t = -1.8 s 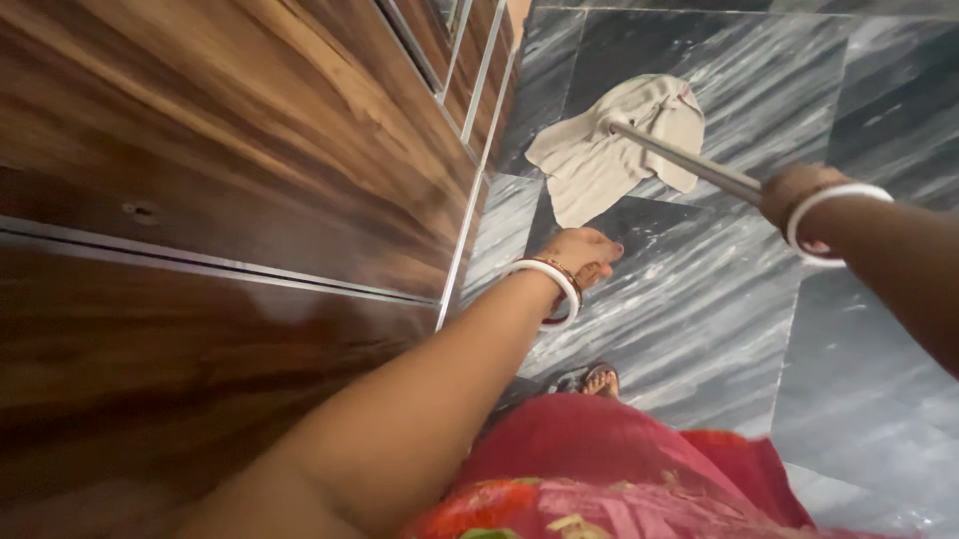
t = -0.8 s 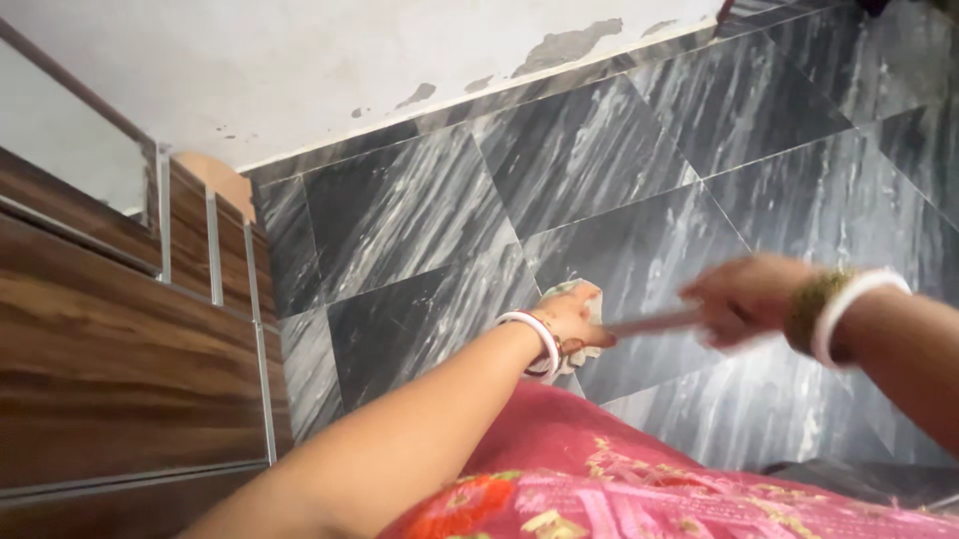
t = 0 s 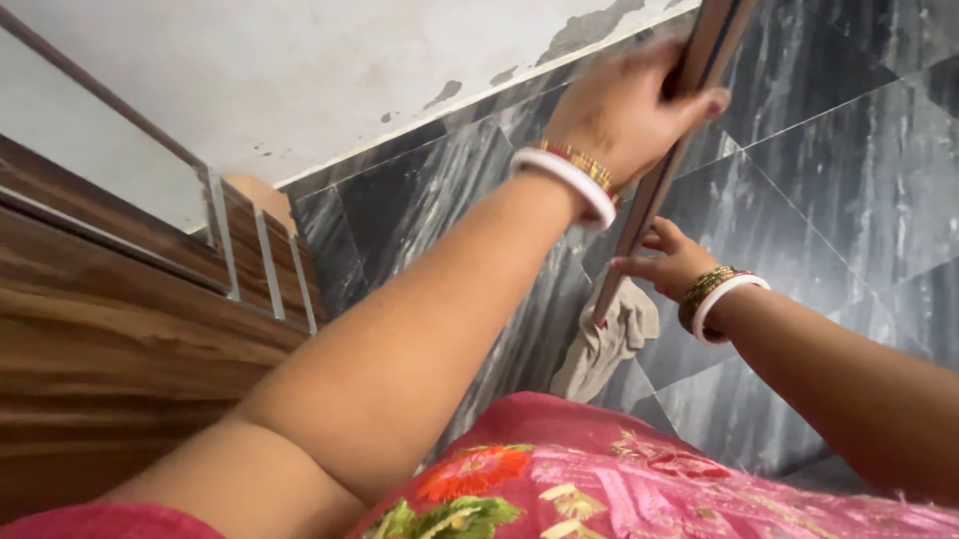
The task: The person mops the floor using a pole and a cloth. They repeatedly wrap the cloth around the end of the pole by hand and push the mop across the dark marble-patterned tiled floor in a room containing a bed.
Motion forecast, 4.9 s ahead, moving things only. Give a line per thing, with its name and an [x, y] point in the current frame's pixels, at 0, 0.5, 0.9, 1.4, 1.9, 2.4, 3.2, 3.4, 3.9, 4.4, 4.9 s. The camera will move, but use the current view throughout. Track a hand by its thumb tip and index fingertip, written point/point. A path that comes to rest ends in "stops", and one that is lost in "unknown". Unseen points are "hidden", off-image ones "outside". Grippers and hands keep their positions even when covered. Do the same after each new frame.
long mop pole with red head: [659, 180] [546, 175] [728, 72] outside outside [781, 275] [757, 284] stops
beige mop cloth: [607, 332] [522, 338] [488, 311] [630, 248] [690, 146] [601, 187] [668, 172] [689, 164] [720, 160] [738, 168] [676, 76]
left hand: [720, 97]/[699, 69] [508, 220]/[488, 198] [543, 315]/[510, 285] [598, 192]/[586, 197] [611, 15]/[625, 12] [545, 117]/[558, 121] [637, 91]/[648, 104] [631, 73]/[611, 101] [657, 80]/[624, 100] [536, 182]/[537, 174] outside
right hand: [619, 264]/[637, 226] [589, 97]/[593, 85] outside outside [869, 91]/[897, 73] [749, 292]/[753, 274] [670, 187]/[670, 169] [748, 113]/[735, 108] [779, 115]/[770, 109] [890, 44]/[901, 19] outside

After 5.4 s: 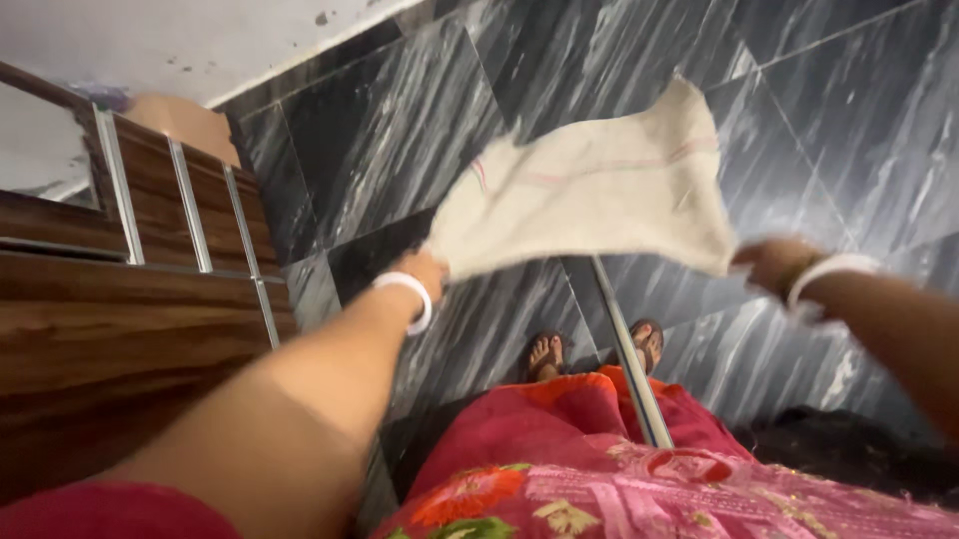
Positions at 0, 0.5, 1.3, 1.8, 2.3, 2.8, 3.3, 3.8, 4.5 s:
long mop pole with red head: [629, 359] [629, 341] [733, 345] [666, 181] [642, 277] [580, 389] [553, 424] [496, 471] [612, 292]
beige mop cloth: [592, 187] [579, 217] [466, 98] [365, 77] [483, 178] [399, 296] [399, 238] [384, 302] [377, 224]
left hand: [434, 298]/[439, 274] [498, 312]/[497, 283] [555, 131]/[557, 156] [608, 118]/[612, 123] [491, 174]/[472, 170] [388, 193]/[376, 194] [397, 126]/[376, 119] [393, 107]/[384, 105] [464, 184]/[455, 181]
right hand: [729, 283]/[726, 269] [638, 393]/[640, 398] [780, 425]/[704, 378] [741, 261]/[749, 226] [707, 287]/[704, 263] [695, 344]/[685, 328] [700, 347]/[683, 338] [681, 374]/[654, 352] [707, 293]/[707, 272]

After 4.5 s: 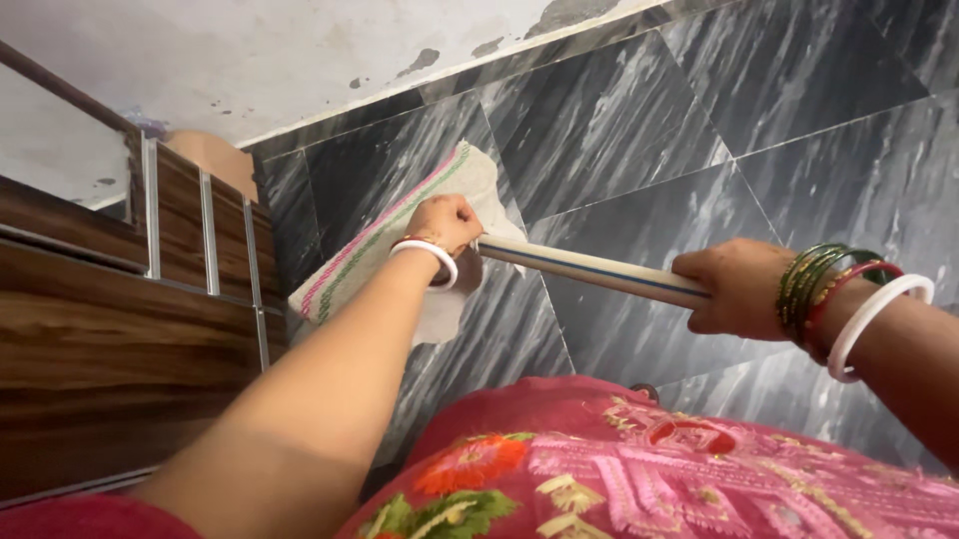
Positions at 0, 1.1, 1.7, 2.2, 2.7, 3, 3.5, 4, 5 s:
long mop pole with red head: [629, 279] [808, 188] [719, 184] [749, 153] [913, 33] outside outside [667, 149] [517, 227]
beige mop cloth: [405, 247] [534, 222] [496, 205] [535, 169] [687, 215] [778, 181] [766, 218] [584, 233] [449, 247]
left hand: [481, 223]/[472, 220] [403, 252]/[405, 247] [416, 215]/[401, 208] [719, 180]/[741, 116] [799, 124]/[812, 86] [785, 124]/[790, 90] [894, 67]/outside [621, 212]/[614, 175] [541, 230]/[546, 222]
right hand: [697, 321]/[696, 304] [880, 219]/[874, 208] [784, 211]/[780, 195] [789, 162]/[760, 140] [912, 157]/[895, 162] outside outside [756, 83]/[752, 73] [563, 217]/[544, 202]

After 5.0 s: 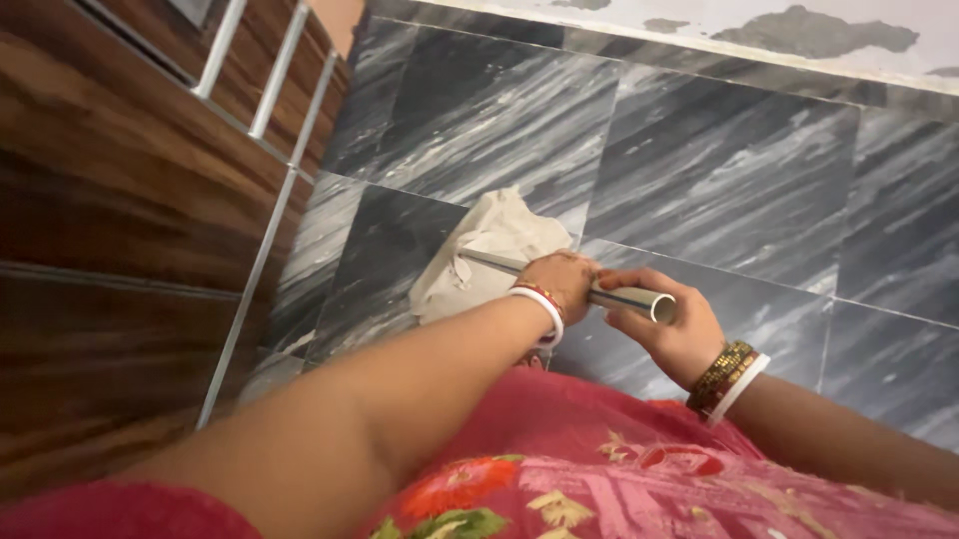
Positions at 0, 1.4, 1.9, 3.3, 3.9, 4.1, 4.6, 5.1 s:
long mop pole with red head: [562, 280] [584, 258] [434, 163] [606, 249] [362, 294] [361, 273] [412, 369] [564, 472]
beige mop cloth: [482, 258] [524, 279] [391, 226] [512, 292] [328, 304] [316, 294] [360, 299] [489, 374]
left hand: [586, 290]/[597, 283] [641, 282]/[623, 246] [496, 225]/[473, 204] [611, 269]/[587, 273] [352, 237]/[358, 261] [335, 250]/[332, 270] [456, 391]/[427, 398] outside
right hand: [612, 317]/[604, 284] [677, 280]/[643, 252] [490, 148]/[472, 140] [690, 227]/[655, 215] [404, 269]/[395, 262] [429, 260]/[420, 263] [524, 261]/[521, 266] [567, 302]/[568, 303]

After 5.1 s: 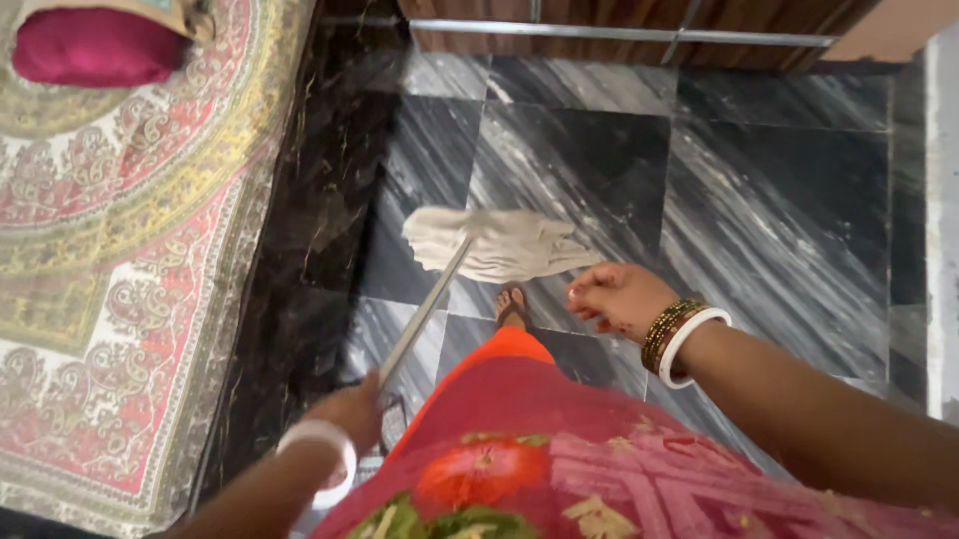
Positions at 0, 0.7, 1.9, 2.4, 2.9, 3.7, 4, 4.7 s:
long mop pole with red head: [420, 317] [473, 83] [378, 236] [381, 74] [342, 205] [301, 380] [328, 214] [351, 164]
beige mop cloth: [494, 243] [507, 77] [426, 195] [434, 90] [424, 124] [383, 282] [386, 174] [408, 113]
left hand: [370, 399]/[373, 374] [429, 194]/[428, 166] [351, 304]/[358, 286] [361, 193]/[365, 176] [316, 270]/[318, 246] [249, 507]/[269, 441] [312, 312]/[317, 270] [334, 241]/[330, 229]
right hand: [574, 290]/[573, 294] [585, 173]/[582, 181] [538, 294]/[538, 300] [527, 195]/[529, 202] [511, 233]/[514, 238] [455, 353]/[460, 354] [453, 269]/[457, 273] [476, 245]/[482, 250]

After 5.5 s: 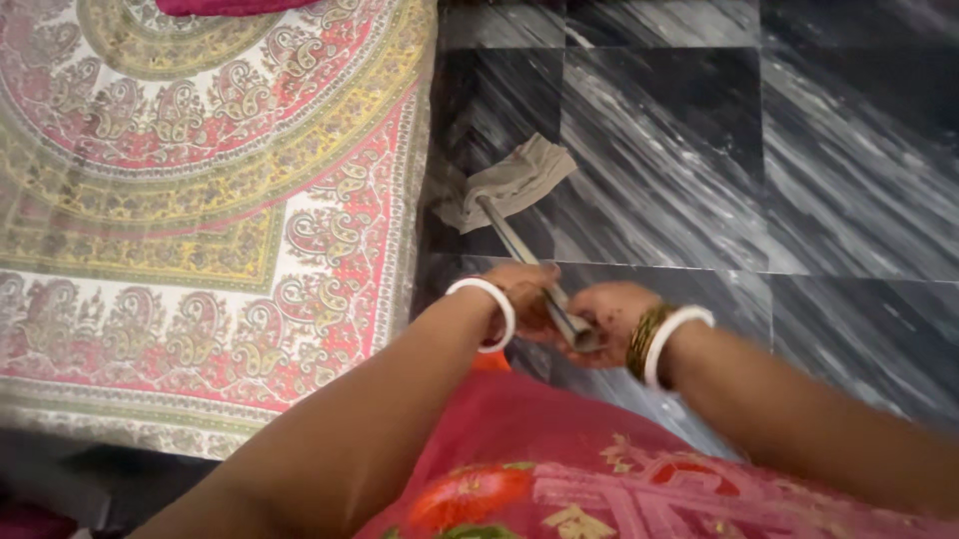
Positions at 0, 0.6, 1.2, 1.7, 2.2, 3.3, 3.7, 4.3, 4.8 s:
long mop pole with red head: [527, 262] [547, 193] [616, 393] [615, 437] [550, 433] [621, 537] outside [555, 376] [680, 465]
beige mop cloth: [512, 183] [493, 131] [517, 288] [508, 328] [495, 306] [514, 389] [560, 424] [501, 332] [549, 336]
left hand: [550, 282]/[561, 294] [516, 191]/[512, 179] [630, 312]/[615, 295] [620, 376]/[600, 353] [538, 419]/[527, 391] outside/[591, 505] outside [523, 469]/[518, 448] [604, 486]/[598, 459]
right hand: [563, 294]/[553, 311] [596, 227]/[597, 217] [677, 458]/[666, 409] [667, 493]/[666, 458] [607, 517]/[614, 477] outside outside [599, 430]/[618, 460] outside

